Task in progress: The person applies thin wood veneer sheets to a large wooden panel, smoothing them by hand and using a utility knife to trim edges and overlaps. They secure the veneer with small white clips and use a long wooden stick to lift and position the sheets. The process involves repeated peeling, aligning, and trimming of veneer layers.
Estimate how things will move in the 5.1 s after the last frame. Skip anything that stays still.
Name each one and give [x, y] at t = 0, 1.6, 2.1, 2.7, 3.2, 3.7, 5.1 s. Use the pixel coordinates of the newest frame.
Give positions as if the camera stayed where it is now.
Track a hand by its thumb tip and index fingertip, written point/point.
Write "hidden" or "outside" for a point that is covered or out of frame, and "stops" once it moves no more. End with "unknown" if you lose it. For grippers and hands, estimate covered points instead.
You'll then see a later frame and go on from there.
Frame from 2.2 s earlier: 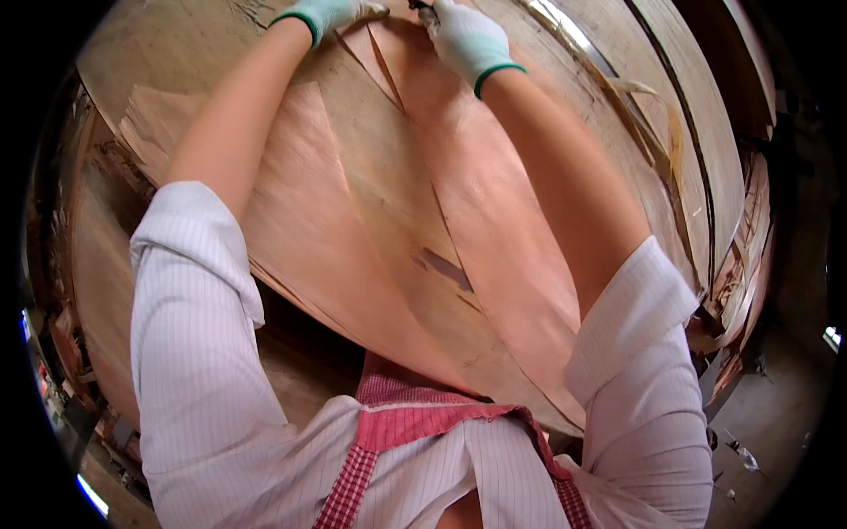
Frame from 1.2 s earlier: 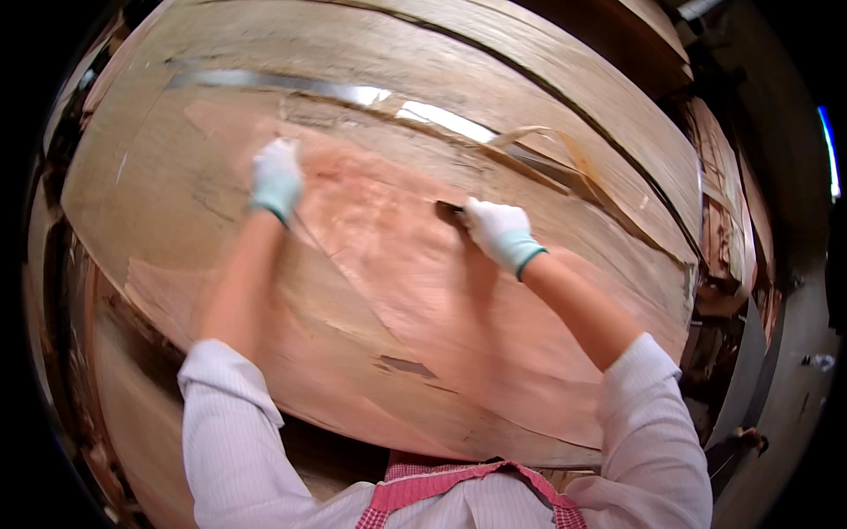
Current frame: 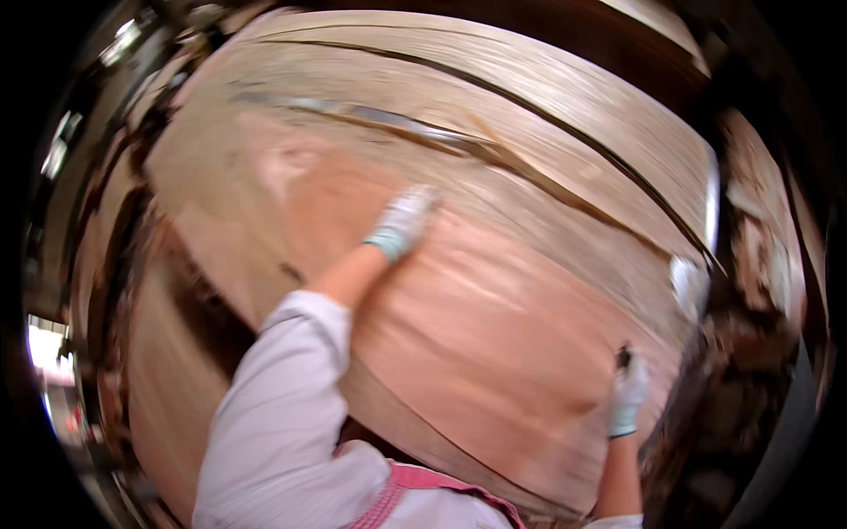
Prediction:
dark utility knife: [623, 358] [511, 302] [404, 284] [317, 303] [320, 307] [299, 308] hidden
long tapered veneer offcut: hidden [169, 235] [347, 446] hidden hidden hidden hidden
broad tapered orange-pink veneer sheet: hidden hidden [330, 329] [330, 329] [330, 329] [329, 322] [196, 380]
left hand: [427, 211]/[433, 195] [123, 330]/[130, 335] [287, 430]/[286, 429] [352, 374]/[348, 368] [326, 361]/[328, 364] [332, 344]/[338, 348] [173, 263]/[152, 249]
right hand: [619, 358]/[626, 346] [513, 312]/[522, 309] [389, 286]/[407, 282] [321, 302]/[319, 295] [318, 301]/[323, 300] [303, 305]/[310, 294] unknown

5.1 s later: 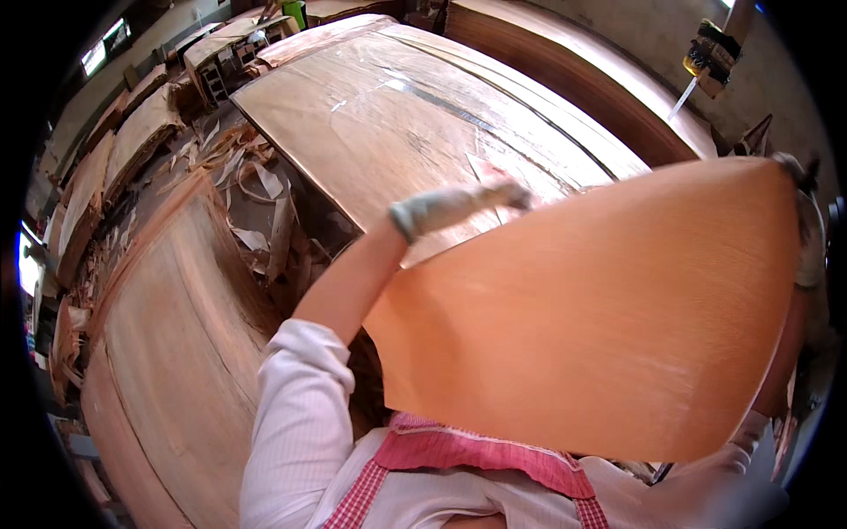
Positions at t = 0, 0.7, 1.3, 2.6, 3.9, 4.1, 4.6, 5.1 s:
dark utility knife: [798, 173] [722, 326] [564, 262] [507, 242] [469, 259] [489, 283] [544, 321] [511, 189]
broad tapered orange-pink veneer sheet: [589, 317] [552, 308] [450, 235] [445, 217] [474, 290] [440, 238] stops
left hand: [503, 209]/[530, 188] [450, 170]/[453, 161] [423, 96]/[423, 98] [410, 145]/[408, 134] [475, 205]/[484, 196] [503, 236]/[514, 228] [510, 244]/[520, 234] [393, 131]/[391, 116]
right hand: [796, 202]/[782, 200] [711, 337]/[720, 333] [561, 268]/[566, 266] [505, 243]/[509, 246] [475, 268]/[482, 273] [497, 295]/[502, 296] [549, 329]/[553, 320] [508, 191]/[512, 189]

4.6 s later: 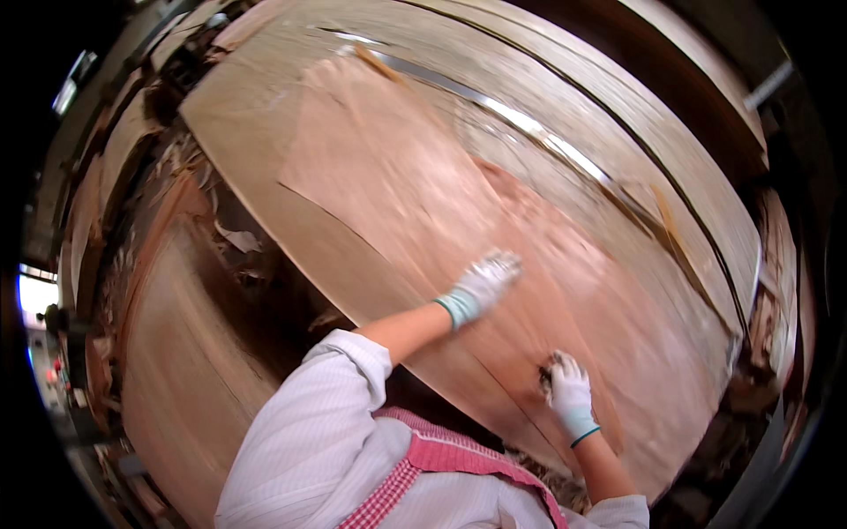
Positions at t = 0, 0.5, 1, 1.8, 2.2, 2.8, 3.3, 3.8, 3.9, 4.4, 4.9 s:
dark utility knife: [545, 377] [503, 199] [349, 122] [522, 271] [568, 364] [618, 398] [596, 405] [573, 385] [571, 382] [571, 378] [618, 422]
curling veneer trimmings: hidden hidden hidden hidden hidden [571, 329] [502, 398] [405, 230] [373, 216] [242, 268] hidden
left hand: [504, 281]/[519, 263] [340, 120]/[336, 100] [337, 125]/[335, 104] [454, 207]/[469, 190] [511, 276]/[524, 258] [547, 356]/[562, 340] [547, 356]/[563, 334] [231, 122]/[226, 93] [158, 179]/[152, 160] [331, 381]/[330, 390] [339, 363]/[337, 348]
right hand: [550, 389]/[557, 376] [498, 205]/[505, 198] [362, 127]/[369, 128] [522, 276]/[531, 279] [566, 364]/[574, 367] [608, 408]/[620, 403] [588, 416]/[586, 412] [565, 388]/[566, 387] [563, 387]/[564, 387] [563, 385]/[564, 386] [642, 393]/[624, 395]

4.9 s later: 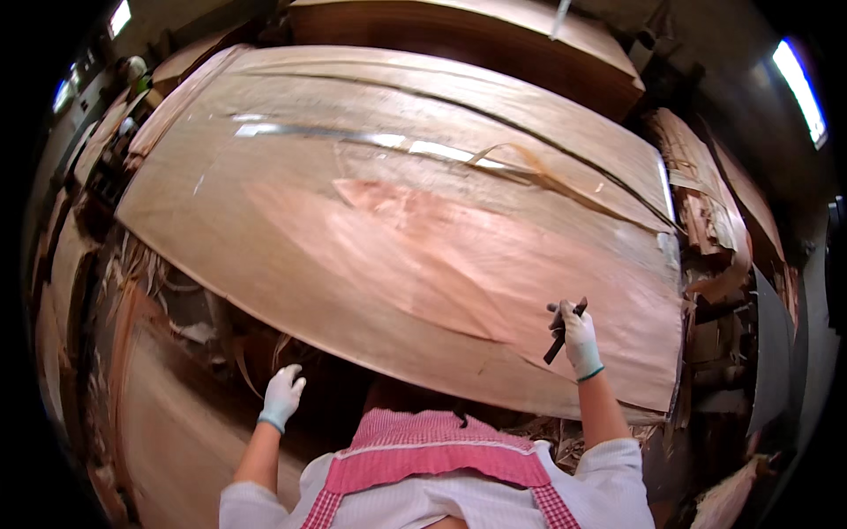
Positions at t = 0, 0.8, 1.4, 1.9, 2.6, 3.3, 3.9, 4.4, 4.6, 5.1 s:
dark utility knife: [561, 335] [527, 268] [499, 220] [487, 407] [354, 353] [207, 261] [249, 243] [273, 231] [288, 274] [350, 307]
white tape strip: hidden [578, 20] [517, 119] [518, 224] [413, 377] [197, 246] [241, 241] [261, 283] [277, 273] [320, 337]
left hand: [302, 381]/[298, 370] [341, 217]/[344, 212] [536, 70]/[544, 67] outside/[551, 8] [364, 225]/[386, 214] [187, 238]/[201, 218] [233, 187]/[233, 185] [253, 194]/[251, 178] [278, 200]/[274, 180] [316, 298]/[334, 272]
right hand: [566, 299]/[554, 311] [574, 19]/[574, 21] [488, 194]/[483, 197] [477, 405]/[477, 410] outside [198, 255]/[202, 260] [239, 243]/[241, 250] [267, 233]/[270, 238] [278, 266]/[278, 273] [343, 307]/[349, 312]

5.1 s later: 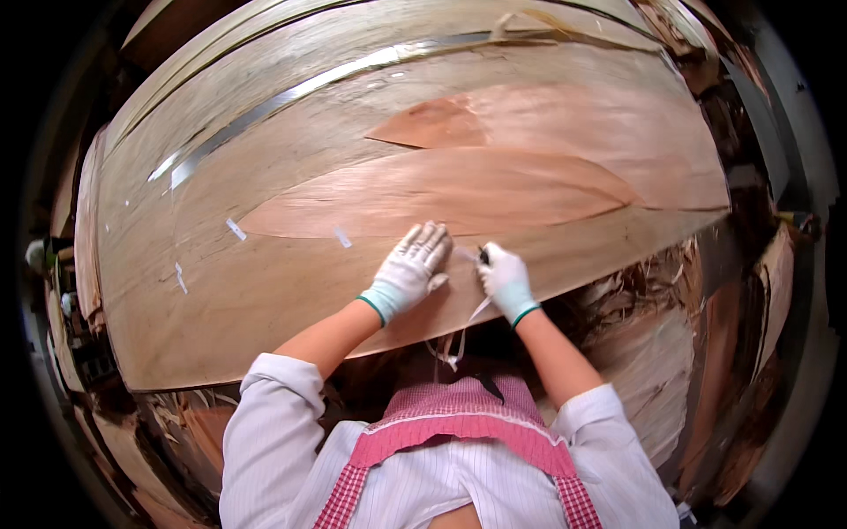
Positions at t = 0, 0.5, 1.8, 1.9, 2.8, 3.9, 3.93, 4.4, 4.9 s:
dark utility knife: [484, 257] [596, 350] [632, 245] [633, 246] [546, 286] [515, 179] [515, 178] [575, 156] [684, 304]
white tape strip: [478, 309] [542, 349] [625, 222] [624, 224] [498, 259] [496, 221] [499, 179] [560, 214] [637, 297]
left hand: [445, 275]/[446, 235] [487, 360]/[498, 341] [626, 184]/[629, 171] [622, 199]/[627, 177] [433, 214]/[435, 212] [478, 177]/[480, 150] [478, 177]/[480, 152] [518, 179]/[522, 156] [632, 241]/[636, 237]
right hand: [479, 262]/[485, 263] [605, 330]/[603, 328] [624, 238]/[620, 244] [625, 238]/[621, 245] [542, 288]/[543, 287] [502, 179]/[506, 185] [507, 176]/[513, 181] [564, 160]/[572, 166] [678, 294]/[678, 296]

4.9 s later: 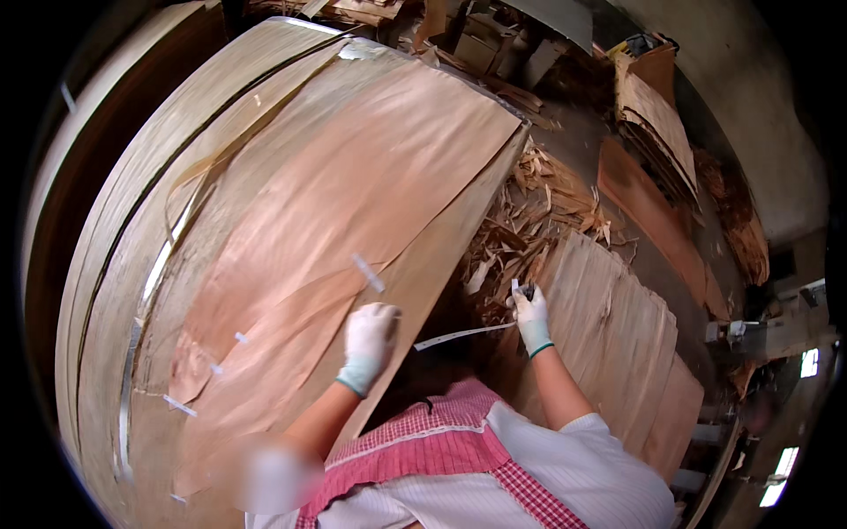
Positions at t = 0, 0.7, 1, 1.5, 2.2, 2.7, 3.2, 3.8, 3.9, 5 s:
dark utility knife: [528, 292] [469, 193] [472, 202] [526, 144] [550, 139] [450, 164] [308, 253] [284, 209] [296, 180] [373, 90]
white tape strip: [466, 333] [463, 200] [465, 204] [516, 146] [542, 139] [424, 176] [289, 270] [264, 230] [279, 204] hidden
left hand: [391, 321]/[392, 314] [447, 225]/[447, 201] [457, 224]/[459, 196] [501, 165]/[497, 139] [512, 138]/[508, 125] [398, 182]/[395, 183] [236, 279]/[233, 280] [234, 252]/[217, 250] [232, 248]/[216, 245] [368, 105]/[366, 87]
right hand: [512, 290]/[514, 291] [465, 198]/[469, 198] [466, 206]/[475, 208] [515, 144]/[519, 151] [541, 140]/[540, 141] [440, 172]/[444, 176] [306, 265]/[312, 263] [290, 213]/[292, 209] [296, 187]/[300, 185] [370, 97]/[379, 99]

